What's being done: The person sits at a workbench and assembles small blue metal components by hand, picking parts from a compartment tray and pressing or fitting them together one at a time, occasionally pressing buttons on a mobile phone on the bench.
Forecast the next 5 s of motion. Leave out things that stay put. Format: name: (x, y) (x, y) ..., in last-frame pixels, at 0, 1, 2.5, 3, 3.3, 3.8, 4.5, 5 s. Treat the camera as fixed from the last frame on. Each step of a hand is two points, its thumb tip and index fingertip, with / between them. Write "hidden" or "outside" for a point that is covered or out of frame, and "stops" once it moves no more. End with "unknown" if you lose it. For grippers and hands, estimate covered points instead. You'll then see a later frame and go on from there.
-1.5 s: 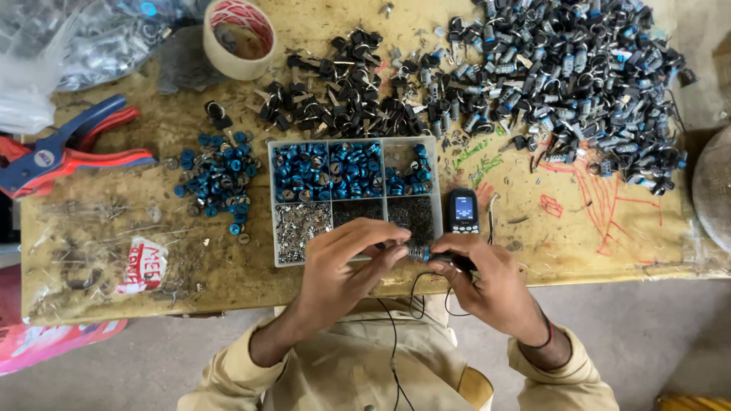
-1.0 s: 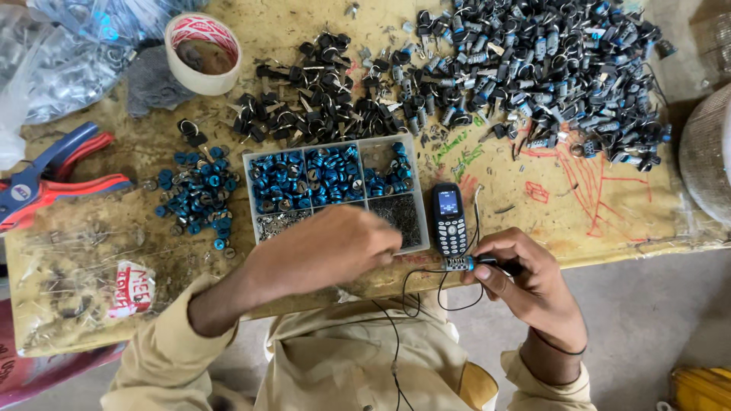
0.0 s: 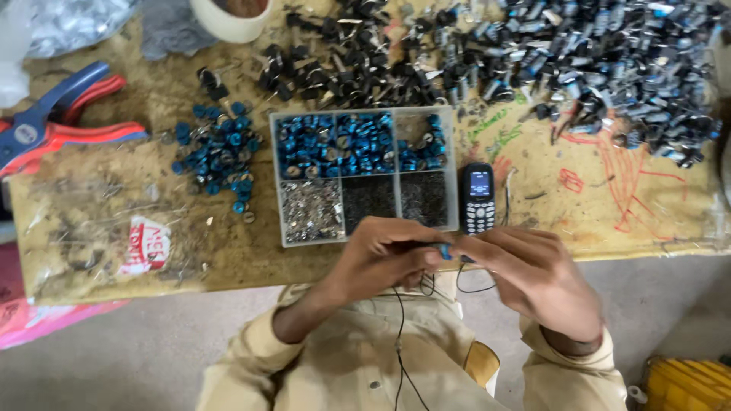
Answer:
lock cylinder with blue cap: (437, 251) (401, 256) (383, 273) (383, 268) (379, 271) (369, 272) (342, 259) (322, 250)
black-headed keys on a ring: (498, 249) (465, 270) hidden hidden hidden (510, 215) (563, 220) (611, 225)
left hand: (437, 256)/(452, 243) (393, 262)/(409, 247) (377, 279)/(389, 264) (382, 276)/(388, 256) (384, 283)/(391, 264) (361, 280)/(373, 264) (385, 271)/(392, 254) (322, 243)/(331, 232)
right hand: (494, 265)/(466, 240) (454, 257)/(458, 231) (453, 283)/(443, 273) (422, 283)/(405, 267) (440, 291)/(408, 268) (525, 240)/(515, 206) (425, 284)/(395, 255) (548, 270)/(560, 216)

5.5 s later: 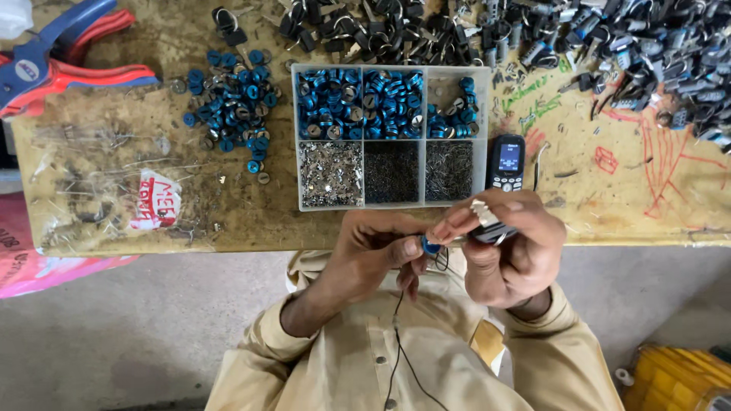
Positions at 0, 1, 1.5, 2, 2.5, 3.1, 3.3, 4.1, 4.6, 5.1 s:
metal lock cylinder: hidden hidden hidden hidden (425, 224) (417, 231) (389, 229) (371, 223) (352, 219) (350, 219)
black-headed keys on a ring: hidden hidden hidden hidden (460, 228) (591, 235) (654, 238) (486, 223) (406, 216) hidden
blue lock cap: hidden hidden hidden hidden (436, 224) (425, 231) (395, 229) (379, 221) (358, 215) (357, 217)
left hand: (413, 245)/(433, 237) (340, 200)/(364, 177) (364, 165)/(369, 146) (382, 172)/(390, 148) (423, 235)/(432, 204) (416, 235)/(426, 214) (391, 234)/(403, 219) (372, 227)/(382, 204) (352, 224)/(367, 206) (355, 223)/(361, 201)
right hand: (472, 250)/(503, 210) (481, 123)/(464, 108) unknown

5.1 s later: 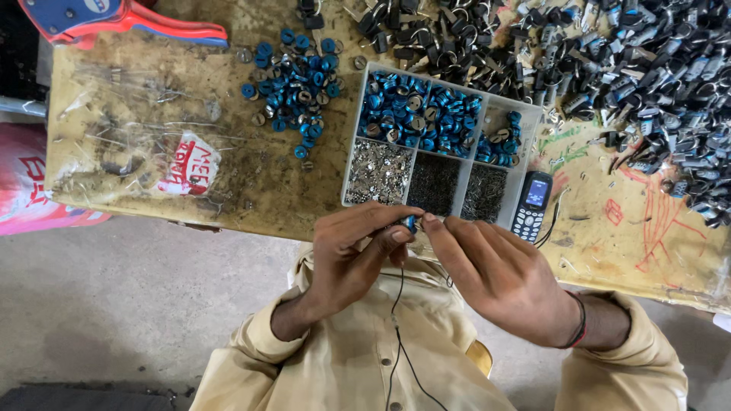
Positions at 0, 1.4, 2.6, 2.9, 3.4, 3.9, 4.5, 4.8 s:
metal lock cylinder: (403, 225) (295, 137) (432, 236) (429, 251) (440, 240) (454, 245) (436, 248) (442, 239)
black-headed keys on a ring: hidden (342, 79) (593, 203) (603, 214) stops
blue lock cap: hidden hidden hidden hidden (495, 169) (460, 247) (445, 249) (446, 241)
left hand: (407, 230)/(418, 209) (282, 145)/(301, 131) (424, 233)/(434, 232) (428, 248)/(436, 244) (434, 237)/(444, 238) (442, 245)/(450, 246) (439, 252)/(446, 246) (439, 237)/(447, 231)
right hand: (460, 254)/(437, 214) (302, 68)/(318, 64) (575, 174)/(573, 163) (466, 125)/(475, 121) (495, 168)/(495, 161) (474, 247)/(467, 238) (464, 253)/(490, 224) (602, 227)/(614, 212)

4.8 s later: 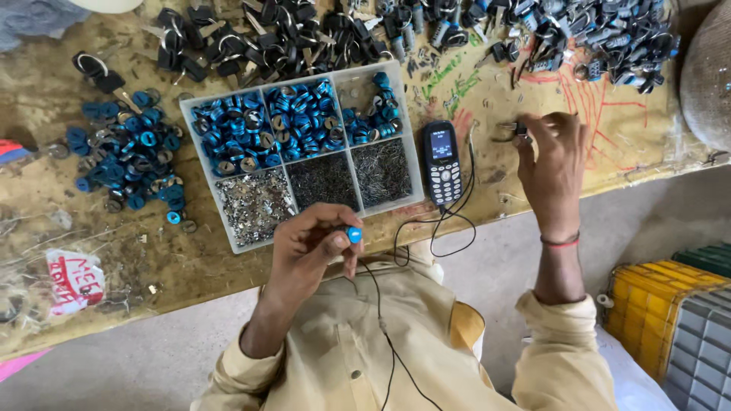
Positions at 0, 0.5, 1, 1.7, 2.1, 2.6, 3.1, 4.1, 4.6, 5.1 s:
metal lock cylinder: hidden hidden hidden hidden hidden (471, 30) (361, 204) (364, 242) (374, 253) (372, 254)
black-headed keys on a ring: hidden hidden hidden hidden hidden hidden (380, 186) (388, 237) (402, 236) (405, 255)
blue lock cap: hidden hidden hidden hidden hidden hidden hidden (372, 240) (381, 251) (383, 253)
left hand: (344, 236)/(354, 223) (353, 238)/(365, 221) (338, 237)/(348, 220) (300, 258)/(319, 205) (293, 200)/(294, 192) (319, 200)/(322, 183) (375, 213)/(361, 180) (366, 247)/(373, 233) (381, 261)/(381, 243) (378, 267)/(376, 242)
right hand: (526, 142)/(529, 122) (478, 207)/(453, 212) (396, 231)/(356, 214) (404, 225)/(354, 208) outside outside (395, 207)/(389, 191) (389, 243)/(383, 224) (453, 268)/(392, 245) (430, 255)/(398, 244)

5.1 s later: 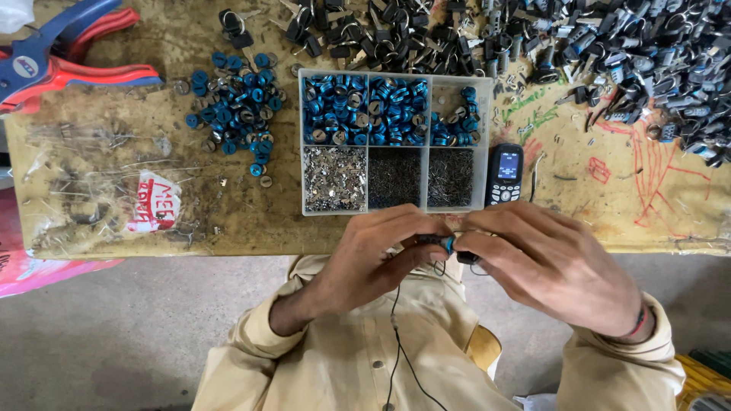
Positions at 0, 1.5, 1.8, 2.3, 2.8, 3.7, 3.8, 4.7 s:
metal lock cylinder: (439, 243) (385, 230) (359, 220) (296, 182) (251, 171) (396, 243) (395, 244) (403, 258)
black-headed keys on a ring: (467, 252) hidden hidden hidden hidden hidden hidden (573, 172)
blue lock cap: (449, 244) (395, 230) (366, 217) (295, 175) (263, 134) hidden hidden hidden
left hand: (441, 257)/(446, 233) (391, 241)/(401, 214) (361, 226)/(371, 197) (293, 189)/(291, 163) (249, 182)/(261, 162) (395, 246)/(408, 233) (390, 246)/(404, 234) (406, 262)/(414, 250)
right hand: (489, 260)/(467, 238) (448, 254)/(418, 229) (424, 229)/(389, 210) (350, 200)/(319, 170) (296, 154)/(273, 134) (443, 263)/(435, 254) (570, 237)/(563, 229) (476, 98)/(479, 95)

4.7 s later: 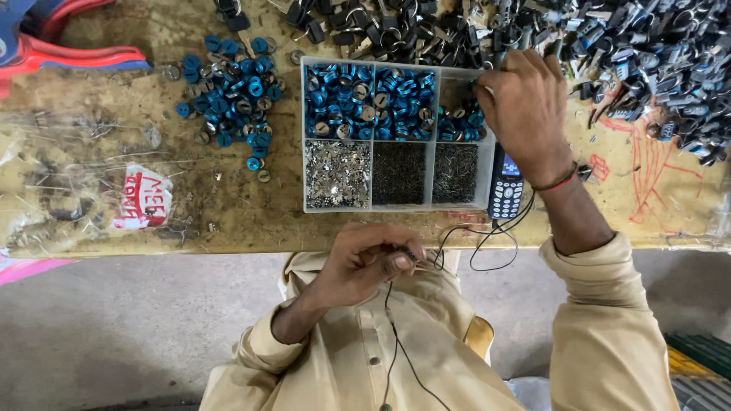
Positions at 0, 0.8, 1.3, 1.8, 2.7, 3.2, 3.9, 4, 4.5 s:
metal lock cylinder: (407, 255) (415, 248) (427, 244) (425, 251) (411, 237) (425, 241) (421, 246) hidden hidden
blue lock cap: hidden (499, 123) (462, 228) (441, 250) (419, 239) (431, 244) (427, 246) hidden hidden
left hand: (409, 258)/(418, 247) (413, 250)/(423, 245) (420, 249)/(432, 248) (417, 263)/(427, 257) (414, 239)/(427, 232) (424, 243)/(438, 237) (418, 247)/(426, 242) (417, 247)/(417, 230) (377, 190)/(378, 148)
right hand: (482, 90)/(485, 87) (507, 129)/(523, 120) (479, 232)/(468, 214) (456, 246)/(445, 243) (578, 170)/(589, 160) (536, 234)/(534, 213) (444, 241)/(431, 215) (429, 249)/(423, 214) (592, 83)/outside

